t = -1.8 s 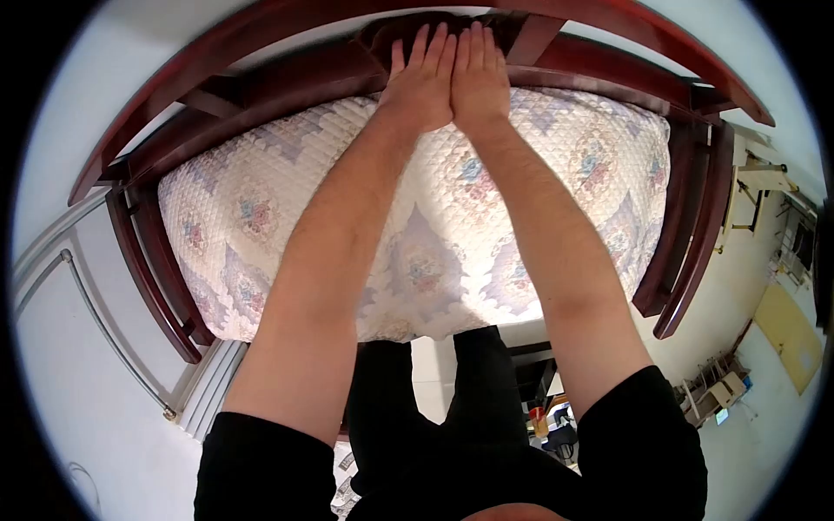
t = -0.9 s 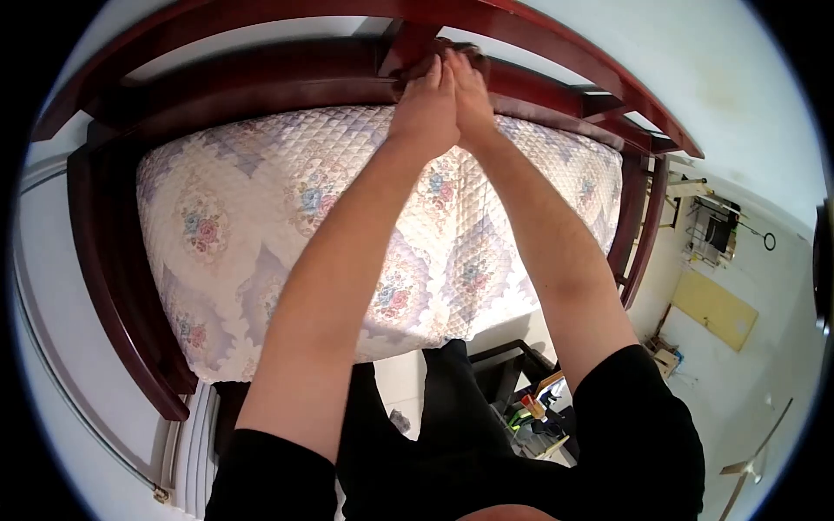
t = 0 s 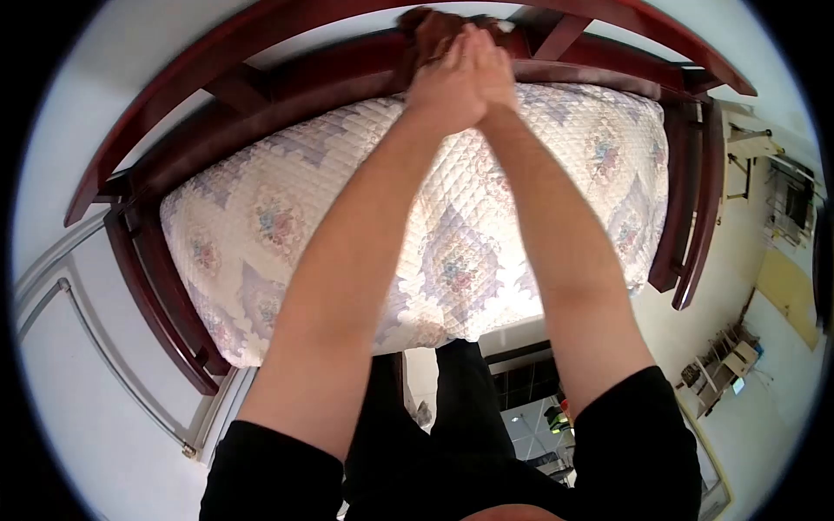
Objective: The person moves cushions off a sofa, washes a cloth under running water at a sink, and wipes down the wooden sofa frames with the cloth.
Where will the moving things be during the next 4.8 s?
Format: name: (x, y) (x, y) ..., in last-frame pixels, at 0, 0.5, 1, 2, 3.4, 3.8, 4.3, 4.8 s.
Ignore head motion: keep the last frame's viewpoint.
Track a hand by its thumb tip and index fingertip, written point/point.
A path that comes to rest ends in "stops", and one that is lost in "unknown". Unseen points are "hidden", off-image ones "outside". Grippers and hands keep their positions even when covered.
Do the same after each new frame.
brown cloth: (446, 39) (404, 61) (280, 97) (269, 273) (202, 125) (189, 134) (142, 170) (165, 155)
left hand: (472, 89)/(465, 34) (444, 91)/(421, 53) (282, 140)/(266, 129) (259, 282)/(240, 248) (211, 164)/(196, 121) (191, 171)/(177, 136) (154, 200)/(136, 177) (186, 177)/(157, 152)
right hand: (469, 75)/(465, 36) (420, 85)/(410, 52) (295, 110)/(276, 64) (262, 277)/(257, 264) (229, 150)/(215, 109) (211, 162)/(194, 124) (163, 195)/(142, 173) (181, 183)/(165, 152)

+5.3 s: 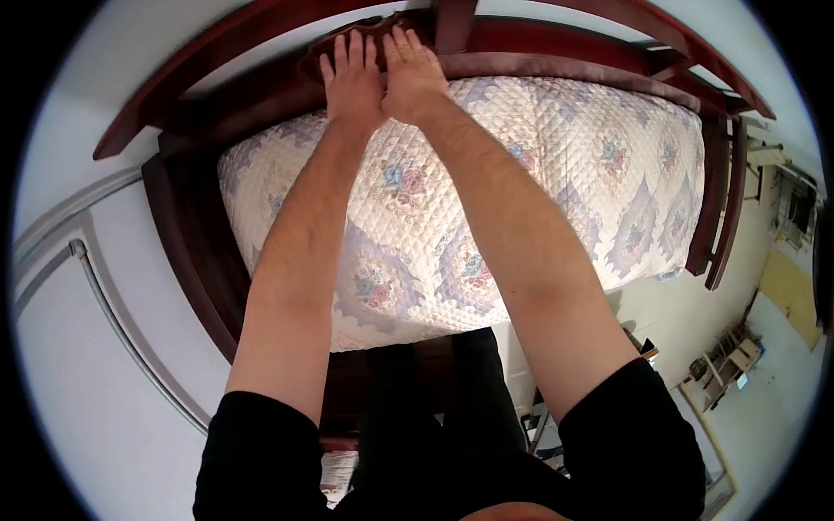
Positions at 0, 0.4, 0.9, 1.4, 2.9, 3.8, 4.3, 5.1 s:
brown cloth: (369, 44) (352, 53) (215, 117) (204, 146) (163, 152) (347, 265) (328, 266) (425, 492)
left hand: (384, 83)/(369, 37) (357, 100)/(336, 52) (233, 175)/(221, 147) (248, 188)/(226, 165) (185, 155)/(165, 133) (375, 300)/(369, 279) (320, 268)/(320, 251) (410, 500)/(418, 467)
right hand: (391, 90)/(392, 35) (374, 95)/(361, 45) (229, 143)/(209, 111) (232, 173)/(223, 158) (156, 172)/(156, 139) (336, 298)/(340, 276) (330, 279)/(333, 261) (443, 507)/(445, 483)

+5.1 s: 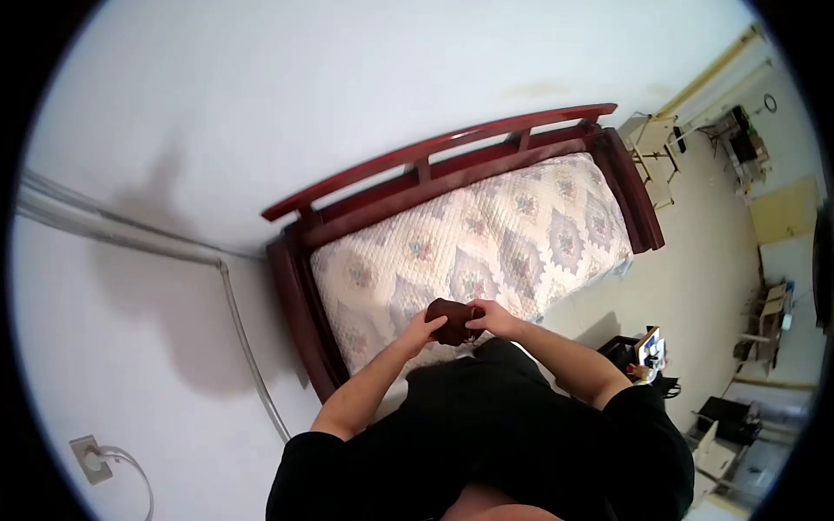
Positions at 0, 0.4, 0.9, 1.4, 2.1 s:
brown cloth: (453, 322) (524, 309) (601, 326) (616, 357) (606, 456)
left hand: (445, 318)/(446, 309) (516, 313)/(519, 292) (588, 331)/(585, 314) (618, 344)/(617, 341) (608, 461)/(606, 455)
right hand: (466, 329)/(463, 317) (537, 307)/(524, 299) (612, 323)/(602, 314) (623, 367)/(625, 358) (597, 464)/(606, 455)

